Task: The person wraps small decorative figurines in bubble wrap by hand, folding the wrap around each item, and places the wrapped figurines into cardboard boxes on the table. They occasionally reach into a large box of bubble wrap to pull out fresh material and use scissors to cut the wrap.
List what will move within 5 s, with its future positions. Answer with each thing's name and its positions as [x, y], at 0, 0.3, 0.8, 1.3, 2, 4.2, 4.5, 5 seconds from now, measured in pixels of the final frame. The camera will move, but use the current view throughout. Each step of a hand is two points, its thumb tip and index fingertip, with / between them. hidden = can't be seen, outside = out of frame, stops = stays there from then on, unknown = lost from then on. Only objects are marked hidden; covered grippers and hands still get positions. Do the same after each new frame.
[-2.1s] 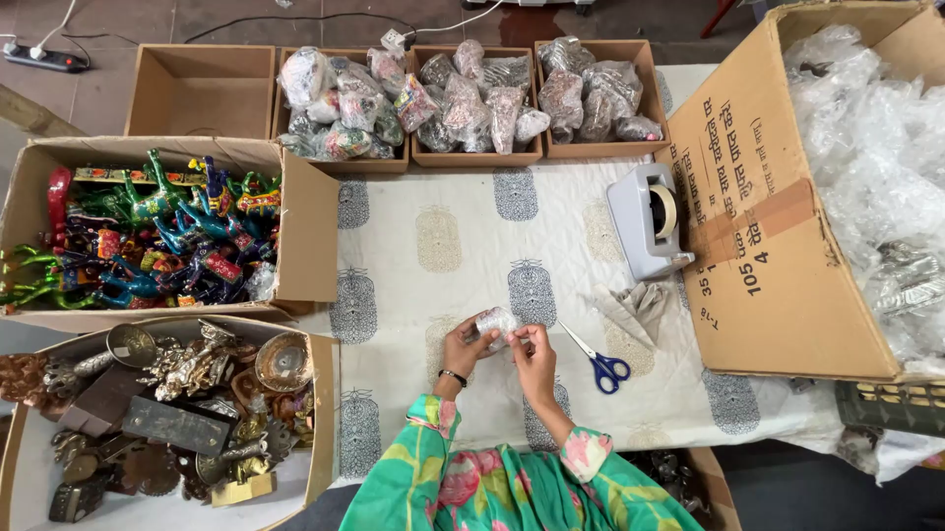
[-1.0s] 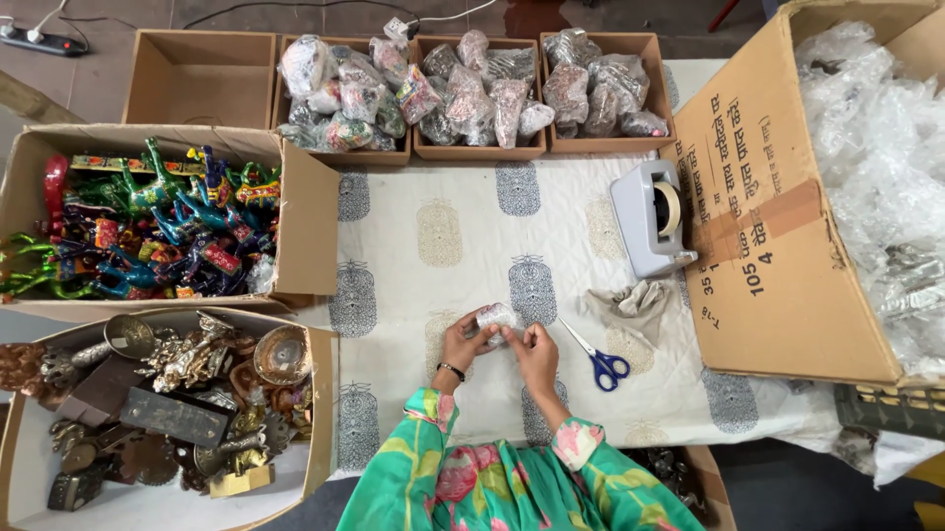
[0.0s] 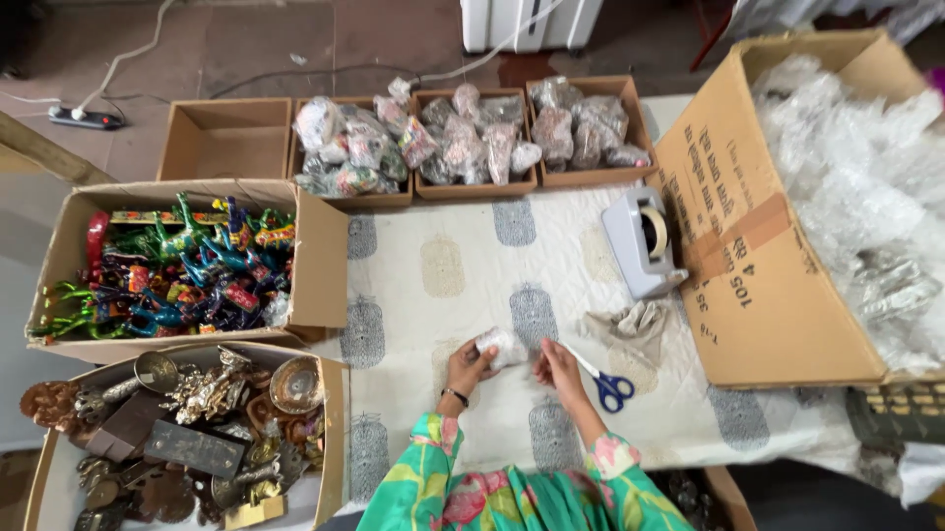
small bubble-wrapped colorful figurine: [502, 348] [489, 330] [505, 351] hidden hidden [394, 95] [397, 96] [381, 109]
left hand: [494, 348]/[491, 336] [494, 343]/[479, 322] [509, 374]/[510, 356] [539, 346]/[531, 316] [533, 347]/[535, 321] [394, 90]/[382, 78] [406, 108]/[408, 81] [503, 345]/[499, 314]
right hand: [540, 342]/[536, 355] [543, 344]/[540, 355] [544, 338]/[544, 344] [447, 351]/[465, 351] [457, 340]/[474, 334] unknown

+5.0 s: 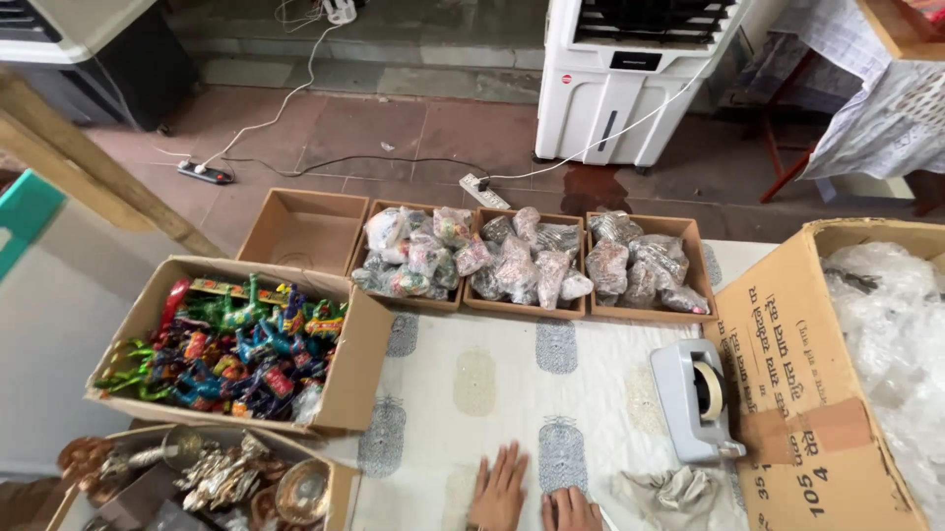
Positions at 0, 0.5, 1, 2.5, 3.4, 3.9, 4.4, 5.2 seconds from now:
grey wiping cloth: [669, 494] [669, 494] [669, 494] [558, 488] [560, 481] [561, 477] [565, 477] [558, 487]
crumpled scrap of clear wrap: [307, 403] [307, 403] [307, 403] [303, 399] [303, 358] stops
left hand: [524, 489]/[525, 451] outside outside/[449, 525] [293, 408]/[289, 382] [227, 520]/[225, 519] outside outside outside
right hand: [549, 497]/[559, 500] [543, 517]/[556, 523] outside/[648, 529] [545, 497]/[540, 502] [545, 490]/[538, 493] [547, 494]/[540, 496] [547, 493]/[540, 496] [549, 501]/[541, 502]

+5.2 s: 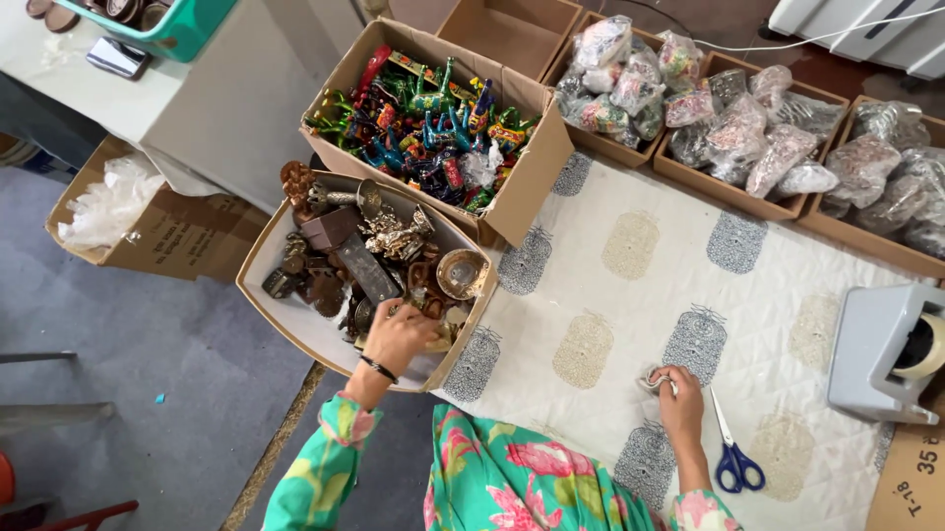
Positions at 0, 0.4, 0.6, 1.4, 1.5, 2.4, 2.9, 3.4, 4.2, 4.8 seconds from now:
grey wiping cloth: [654, 381] [658, 382] [655, 384] [660, 395] [660, 395] [656, 395] [670, 403] [668, 406] [683, 375] [673, 373]
small golden figurine: [436, 339] [484, 307] [597, 335] [621, 342] [621, 342] [621, 342] [640, 354] [649, 345] [658, 373] [655, 370]
left hand: [427, 340]/[436, 331] [467, 332]/[473, 323] [567, 355]/[587, 345] [613, 309]/[624, 308] [592, 299]/[600, 291] [583, 348]/[566, 321] [622, 363]/[636, 336] [627, 370]/[632, 326] [641, 390]/[651, 351] [642, 390]/[654, 351]
right hand: [665, 381]/[655, 379] [666, 383]/[656, 381] [664, 390]/[657, 383] [662, 402]/[660, 392] [660, 402]/[660, 392] [656, 400]/[656, 390] [662, 422]/[667, 399] [665, 418]/[673, 399] [681, 397]/[685, 373] [681, 400]/[683, 373]

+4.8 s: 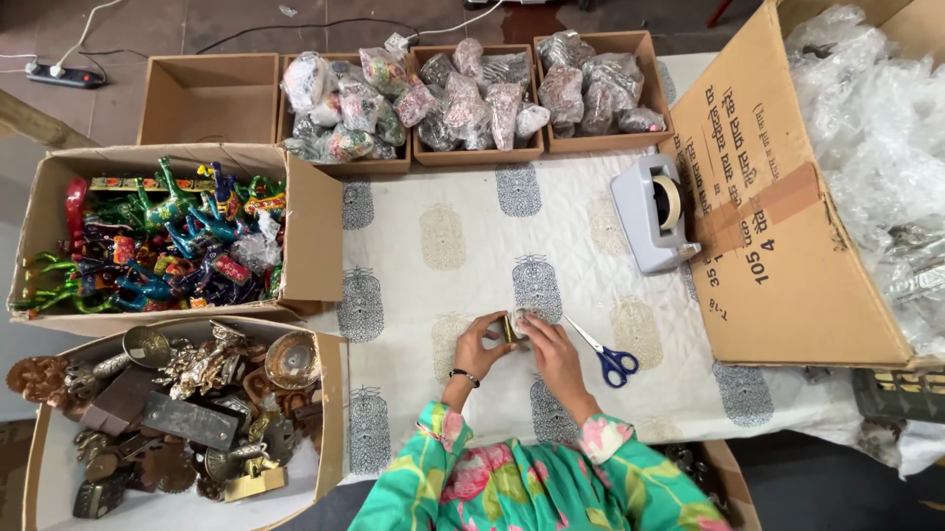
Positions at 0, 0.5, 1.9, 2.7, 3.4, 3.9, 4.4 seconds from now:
grey wiping cloth: [524, 322] [518, 324] [539, 339] [539, 334] [561, 315] [568, 304] [536, 317]
right hand: [543, 338]/[530, 317] [532, 344]/[524, 327] [541, 360]/[532, 339] [548, 344]/[537, 322] [564, 328]/[555, 314] [573, 325]/[566, 301] [541, 334]/[535, 312]

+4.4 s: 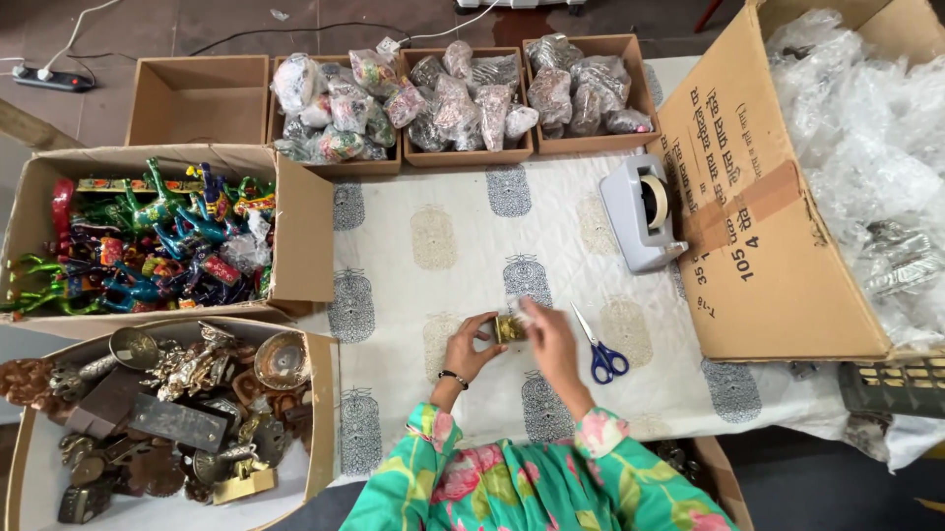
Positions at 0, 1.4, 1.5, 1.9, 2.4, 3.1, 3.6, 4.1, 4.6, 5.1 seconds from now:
grey wiping cloth: [524, 314] [543, 314] [525, 327] [525, 323] [517, 325] [517, 355] [526, 331] [523, 322] [534, 344] [522, 343]
right hand: [529, 330]/[523, 309] [548, 326]/[542, 308] [535, 344]/[528, 325] [533, 336]/[529, 319] [529, 342]/[516, 321] [531, 374]/[518, 359] [539, 350]/[529, 334] [538, 330]/[526, 317] [540, 358]/[531, 344] [534, 365]/[523, 352]

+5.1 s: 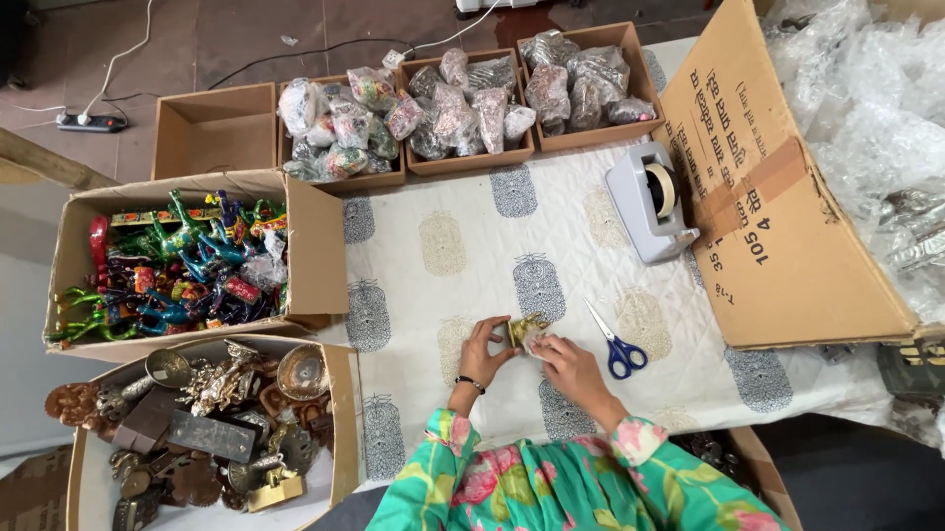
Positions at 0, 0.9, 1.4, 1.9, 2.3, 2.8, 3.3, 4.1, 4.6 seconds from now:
grey wiping cloth: [534, 342] [541, 327] [542, 340] [545, 322] [543, 323] [560, 348] [548, 341] [560, 330] [563, 331]
left hand: [518, 354]/[507, 318] [518, 355]/[507, 319] [518, 353]/[507, 318] [518, 354]/[507, 319] [518, 354]/[507, 319] [519, 354]/[505, 318] [519, 351]/[506, 318] [519, 351]/[506, 319] [526, 355]/[525, 331]
right hand: [548, 364]/[535, 351] [556, 353]/[536, 334] [553, 359]/[543, 344] [556, 345]/[548, 327] [548, 332]/[542, 321] [571, 366]/[562, 345] [565, 356]/[547, 334] [569, 347]/[559, 321] [570, 349]/[562, 324]

